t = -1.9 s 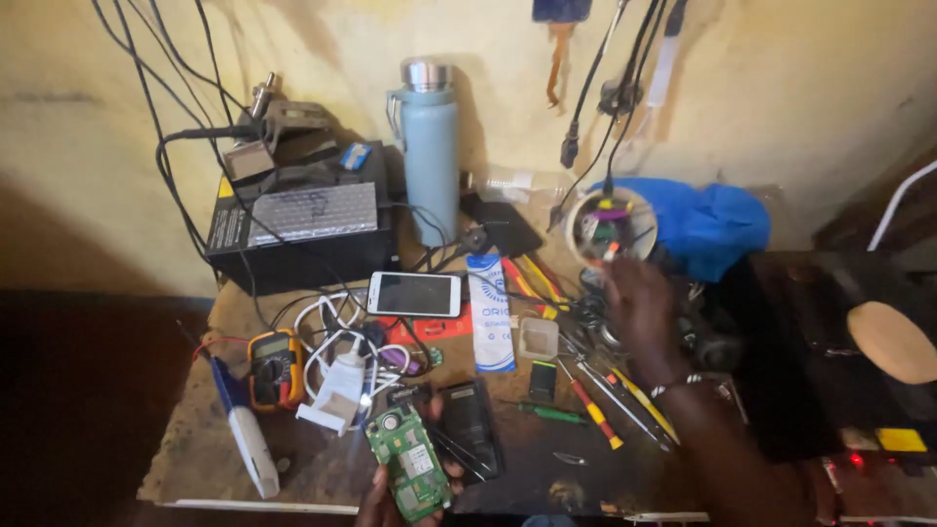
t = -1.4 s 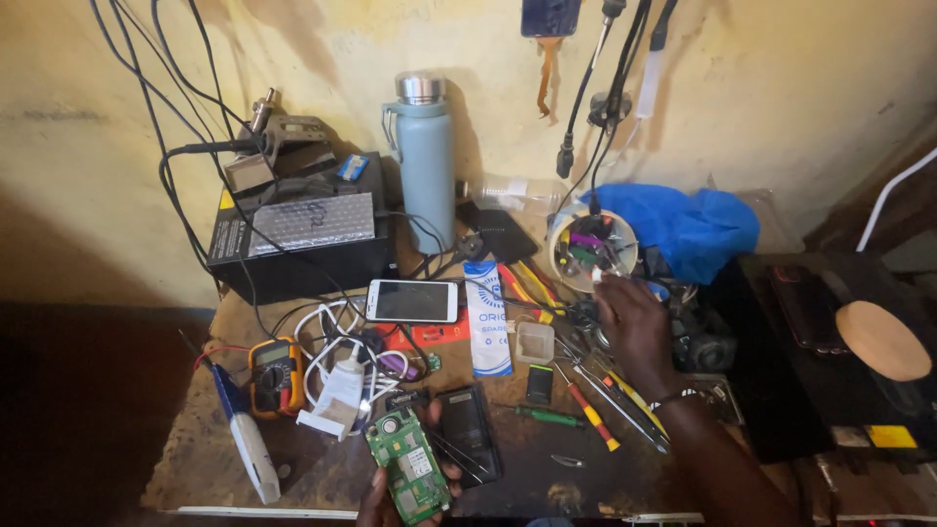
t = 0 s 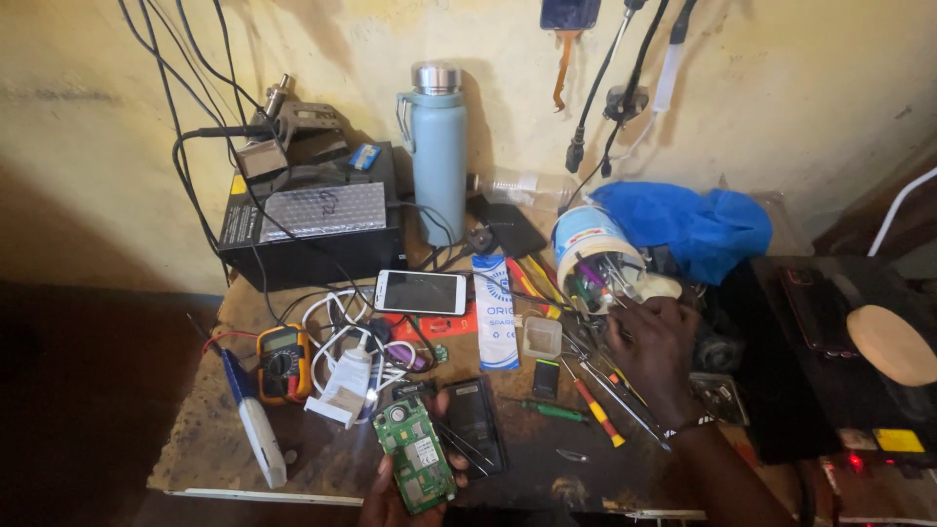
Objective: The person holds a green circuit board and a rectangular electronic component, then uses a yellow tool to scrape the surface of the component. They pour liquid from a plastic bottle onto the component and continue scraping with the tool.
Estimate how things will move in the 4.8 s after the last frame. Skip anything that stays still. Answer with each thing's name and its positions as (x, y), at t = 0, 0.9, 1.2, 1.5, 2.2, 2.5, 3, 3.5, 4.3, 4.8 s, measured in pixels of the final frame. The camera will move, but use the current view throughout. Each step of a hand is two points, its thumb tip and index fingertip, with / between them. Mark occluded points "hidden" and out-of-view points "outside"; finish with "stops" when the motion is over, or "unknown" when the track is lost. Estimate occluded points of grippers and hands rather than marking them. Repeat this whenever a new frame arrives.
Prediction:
green circuit board: (414, 454) (413, 456) (412, 454) (415, 456) (413, 456) (414, 454) (412, 452) (443, 459) (425, 451) (424, 450)
white and blue plastic tool tub: (596, 255) (594, 255) (593, 255) (594, 257) (595, 256) (604, 222) (598, 215) stops
dark metal tweezers: (464, 446) (464, 450) (459, 447) (465, 451) (460, 451) (460, 448) (458, 445) (482, 464) (593, 409) (548, 415)
small black screwdriver: hidden (603, 271) (608, 278) (645, 279) (645, 269) (632, 225) (627, 199) (535, 474) (651, 456) (507, 507)
left hand: (386, 452)/(424, 406) (386, 456)/(408, 405) (381, 454)/(412, 405) (385, 456)/(414, 407) (383, 456)/(412, 405) (384, 452)/(417, 404) (383, 456)/(417, 413) (420, 459)/(460, 433) (388, 444)/(447, 414) (392, 446)/(455, 428)
right hand: (612, 320)/(609, 311) (604, 288)/(605, 281) (624, 283)/(616, 288) (669, 285)/(678, 281) (639, 275)/(642, 285) (646, 222)/(656, 244) (667, 220)/(662, 225) (501, 470)/(502, 457) (633, 465)/(639, 440) outside/(530, 491)

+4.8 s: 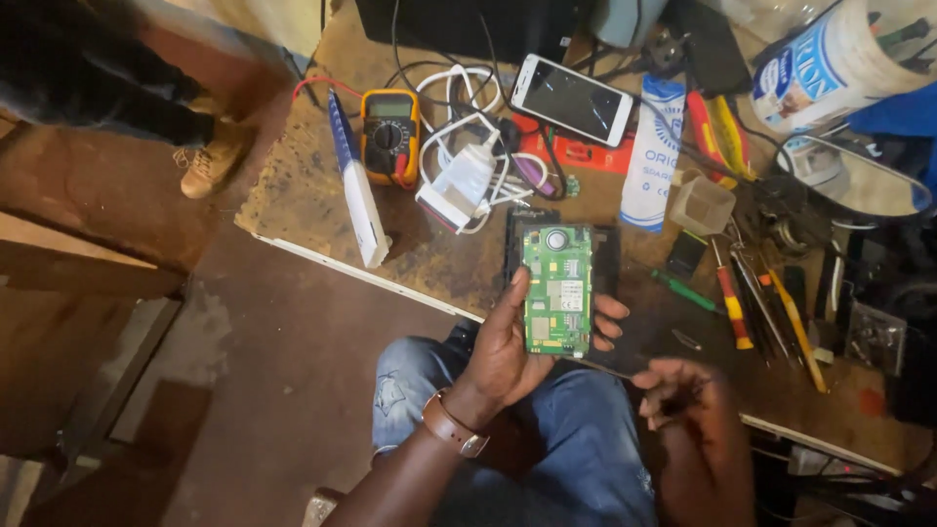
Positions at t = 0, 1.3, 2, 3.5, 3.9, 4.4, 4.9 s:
green circuit board: (558, 290) (576, 304) (563, 295) stops
left hand: (523, 274)/(599, 278) (546, 291)/(626, 318) (531, 277)/(619, 310) (534, 279)/(618, 314) (523, 273)/(612, 307) (530, 275)/(609, 292) (529, 277)/(611, 297)
right hand: (669, 420)/(656, 368) (615, 383)/(593, 352) (618, 402)/(602, 356) (617, 404)/(607, 358) (638, 399)/(628, 347) (619, 390)/(625, 375) (617, 383)/(624, 369)

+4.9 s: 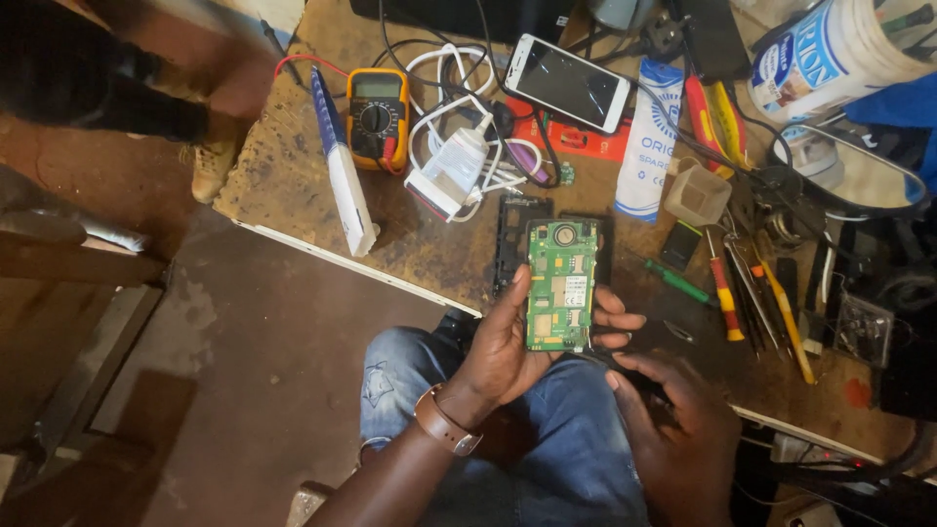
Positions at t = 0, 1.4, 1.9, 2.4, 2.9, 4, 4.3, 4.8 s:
green circuit board: (561, 284) (563, 287) (581, 308) (589, 320) (592, 330) (592, 344) stops
small black screwdriver: (627, 375) (623, 380) (662, 358) (671, 350) (687, 324) (673, 336) (689, 344) hidden
left hand: (524, 269)/(608, 290) (527, 270)/(610, 295) (554, 282)/(620, 272) (564, 296)/(624, 272) (567, 307)/(631, 292) (576, 312)/(638, 318) (573, 308)/(643, 327) (560, 304)/(639, 308)
right hand: (611, 377)/(618, 363) (608, 375)/(622, 370) (674, 379)/(671, 356) (680, 373)/(679, 348) (656, 321)/(662, 302) (674, 345)/(659, 336) (670, 355)/(672, 338) (724, 520)/(736, 509)

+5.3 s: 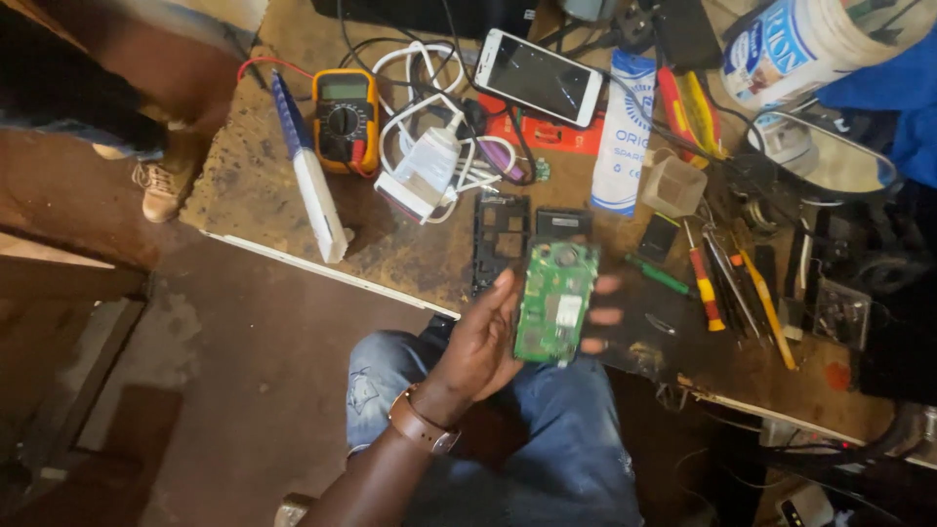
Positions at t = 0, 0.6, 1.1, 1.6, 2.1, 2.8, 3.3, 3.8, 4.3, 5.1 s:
green circuit board: (555, 302) (539, 287) (540, 293) (543, 292) (543, 292) (543, 291) (547, 292) (544, 295) (551, 302) (555, 306)
small black screwdriver: hidden (600, 303) (598, 295) (601, 293) (601, 295) (600, 291) (595, 293) (609, 288) (614, 291) (620, 289)
left hand: (508, 273)/(589, 259) (497, 262)/(561, 249) (498, 264)/(565, 265) (505, 268)/(551, 238) (500, 262)/(568, 262) (510, 269)/(561, 253) (546, 289)/(564, 243) (533, 283)/(569, 260) (542, 293)/(579, 268) (545, 301)/(586, 265)

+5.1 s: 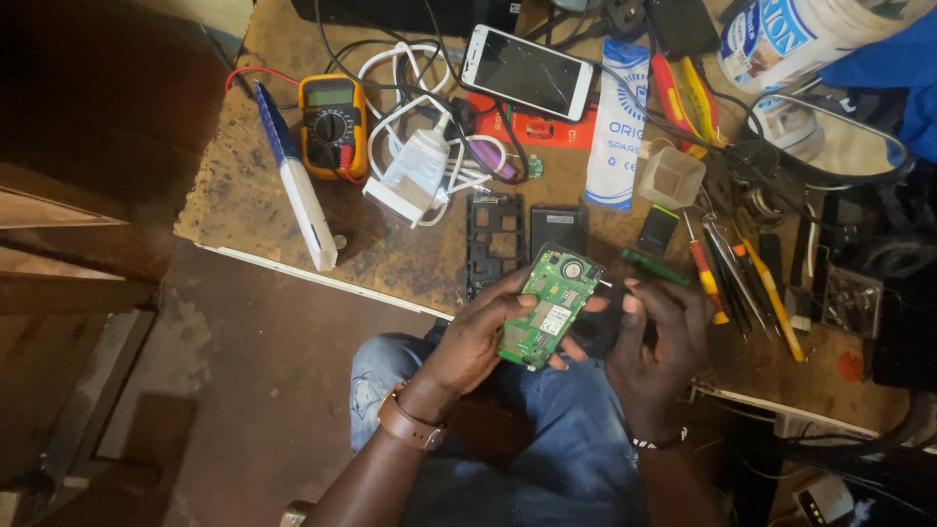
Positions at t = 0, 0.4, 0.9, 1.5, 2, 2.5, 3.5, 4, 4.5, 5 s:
small black screwdriver: (616, 287) (613, 285) (619, 296) (618, 299) (618, 297) (609, 290) (609, 287) (609, 295) (642, 323) (621, 329)
left hand: (537, 304)/(580, 264) (538, 295)/(579, 266) (512, 282)/(561, 234) (519, 288)/(569, 240) (577, 377)/(565, 248) (571, 352)/(530, 220) (576, 355)/(535, 224) (571, 344)/(540, 223) (568, 344)/(541, 230) (567, 343)/(544, 235)
right hand: (636, 294)/(628, 283) (633, 296)/(623, 283) (634, 303)/(631, 290) (628, 305)/(625, 292) (620, 309)/(624, 294) (624, 302)/(618, 286) (624, 295)/(617, 284) (617, 301)/(612, 291) (626, 302)/(634, 287) (604, 309)/(600, 288)

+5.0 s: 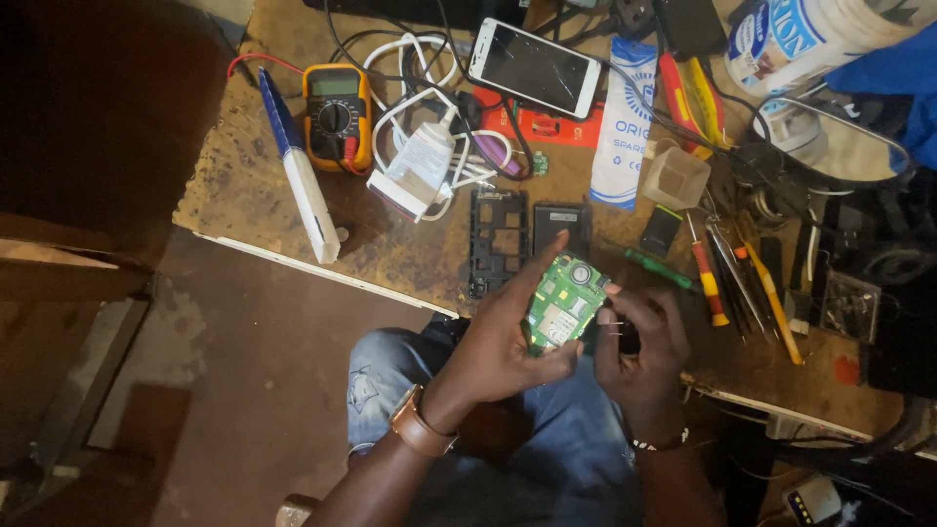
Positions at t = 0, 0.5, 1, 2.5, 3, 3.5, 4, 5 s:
green circuit board: (564, 310) (565, 313) (558, 309) (556, 302) (559, 305) (565, 309) (564, 309) (634, 294)
black phone frame with silver display panel: (581, 318) (581, 321) (572, 315) (571, 310) (563, 308) (565, 310) (561, 306) (544, 295)
small black screwdriver: (625, 328) (625, 312) (603, 316) hidden hidden hidden hidden hidden
left hand: (572, 340)/(551, 233) (569, 335)/(557, 233) (561, 324)/(559, 234) (572, 334)/(543, 226) (501, 280)/(557, 237) (503, 279)/(578, 234) (500, 277)/(576, 231) (492, 267)/(552, 218)
right hand: (608, 308)/(606, 286) (607, 314)/(629, 251) (526, 404)/(634, 251) (524, 393)/(593, 244) (541, 395)/(612, 257) (551, 397)/(624, 266) (551, 393)/(622, 261) (615, 381)/(699, 239)

